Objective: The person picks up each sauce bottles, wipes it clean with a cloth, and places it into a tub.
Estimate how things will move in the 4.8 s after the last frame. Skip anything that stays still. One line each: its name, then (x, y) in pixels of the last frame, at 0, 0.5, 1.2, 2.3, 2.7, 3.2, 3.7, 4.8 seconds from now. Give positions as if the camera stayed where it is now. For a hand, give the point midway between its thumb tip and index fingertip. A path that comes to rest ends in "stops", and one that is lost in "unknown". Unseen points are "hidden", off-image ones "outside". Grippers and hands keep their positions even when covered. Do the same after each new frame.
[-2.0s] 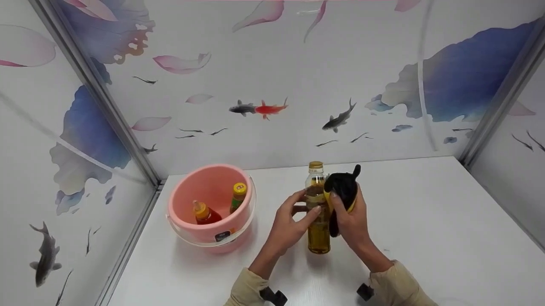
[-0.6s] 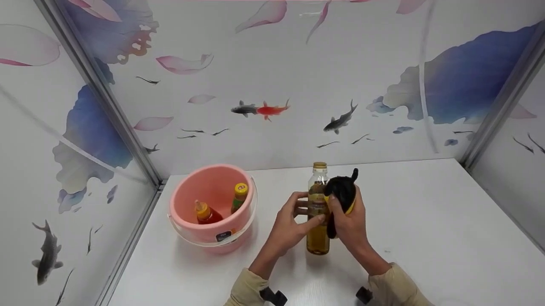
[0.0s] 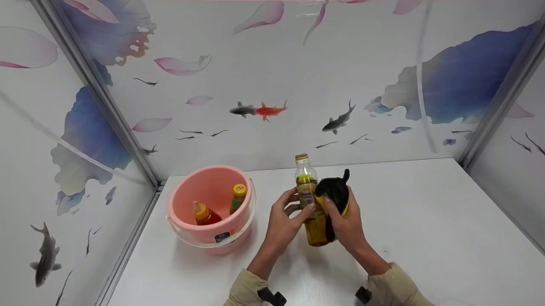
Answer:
clear bottle of yellow oil with gold cap: (311, 203) (303, 196) (315, 205) (306, 198) (305, 197) (316, 205) (320, 215) (305, 200)
left hand: (312, 196) (301, 189) (316, 199) (308, 192) (305, 191) (315, 199) (324, 208) (306, 194)

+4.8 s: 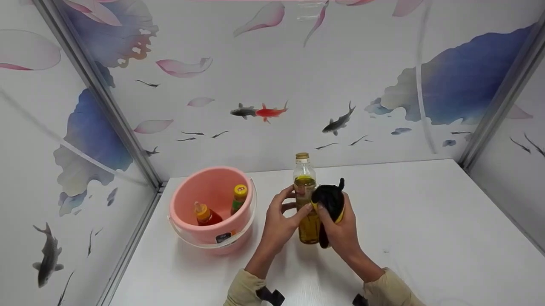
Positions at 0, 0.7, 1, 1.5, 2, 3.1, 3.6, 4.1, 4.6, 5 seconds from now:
clear bottle of yellow oil with gold cap: (306, 201) (313, 205) (315, 211) (317, 214) (314, 209) (313, 210) (318, 214) (314, 209) (307, 202) (311, 205)
black and yellow cloth: (328, 203) (333, 203) (335, 202) (338, 199) (335, 201) (331, 203) (339, 197) (334, 200) (328, 206) (330, 207)
left hand: (307, 194) (313, 198) (318, 202) (320, 204) (314, 199) (316, 205) (321, 207) (317, 203) (308, 196) (312, 199)
right hand: (325, 198) (331, 197) (332, 196) (336, 193) (332, 196) (330, 197) (337, 192) (332, 195) (326, 200) (328, 201)

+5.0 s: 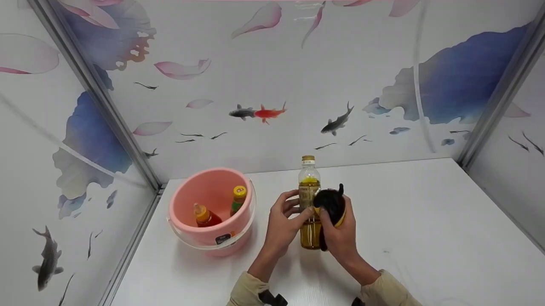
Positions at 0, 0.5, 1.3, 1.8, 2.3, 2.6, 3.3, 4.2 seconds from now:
clear bottle of yellow oil with gold cap: (310, 205) (317, 212) (316, 211) (309, 203) (310, 204) (314, 209) (320, 214) (311, 204)
black and yellow cloth: (329, 207) (334, 203) (336, 200) (331, 204) (329, 206) (333, 203) (342, 195) (333, 200)
left hand: (311, 199) (319, 206) (320, 205) (310, 197) (310, 199) (317, 204) (324, 208) (315, 200)
right hand: (327, 201) (333, 196) (334, 194) (328, 199) (327, 199) (331, 196) (341, 190) (330, 196)

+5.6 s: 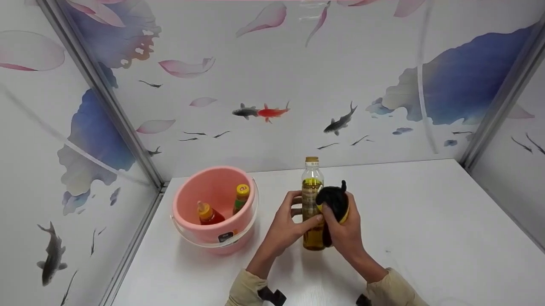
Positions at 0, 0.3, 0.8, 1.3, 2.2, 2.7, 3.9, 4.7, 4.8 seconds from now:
clear bottle of yellow oil with gold cap: (313, 206) (318, 210) (321, 213) (316, 204) (312, 201) (315, 205) (318, 205) (305, 195) (306, 196)
left hand: (318, 203) (322, 206) (324, 208) (318, 202) (314, 197) (317, 201) (320, 202) (308, 193) (308, 194)

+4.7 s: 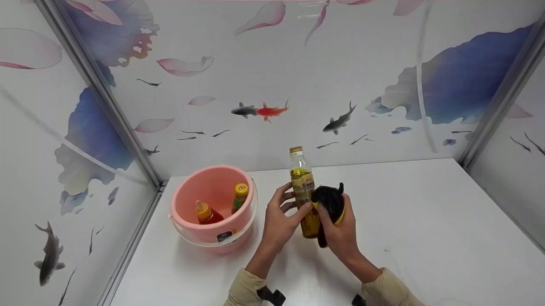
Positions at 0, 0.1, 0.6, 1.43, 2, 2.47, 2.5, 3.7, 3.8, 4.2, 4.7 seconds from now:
clear bottle of yellow oil with gold cap: (304, 195) (305, 195) (312, 202) (321, 210) (308, 199) (310, 202) (310, 202) (317, 209) (315, 205) (310, 203) (314, 210)
black and yellow cloth: (328, 205) (329, 205) (332, 202) (342, 196) (331, 203) (330, 204) (330, 204) (336, 198) (334, 200) (329, 206) (335, 200)
left hand: (306, 193) (307, 193) (316, 199) (324, 206) (310, 194) (313, 199) (313, 199) (319, 203) (316, 200) (311, 197) (317, 204)
right hand: (325, 200) (325, 200) (330, 196) (339, 190) (329, 198) (328, 198) (328, 198) (335, 193) (332, 195) (326, 200) (332, 195)

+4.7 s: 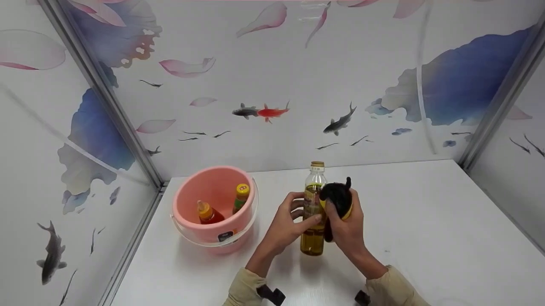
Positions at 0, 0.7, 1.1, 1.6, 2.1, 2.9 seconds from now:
clear bottle of yellow oil with gold cap: (314, 211) (298, 194) (259, 177) (223, 172) (230, 190) (232, 204)
black and yellow cloth: (336, 201) (331, 206) (341, 211) (348, 212) (354, 213) (355, 213)
left hand: (318, 204) (300, 189) (264, 177) (228, 172) (237, 183) (238, 185)
right hand: (333, 195) (330, 200) (339, 205) (346, 206) (352, 207) (354, 207)

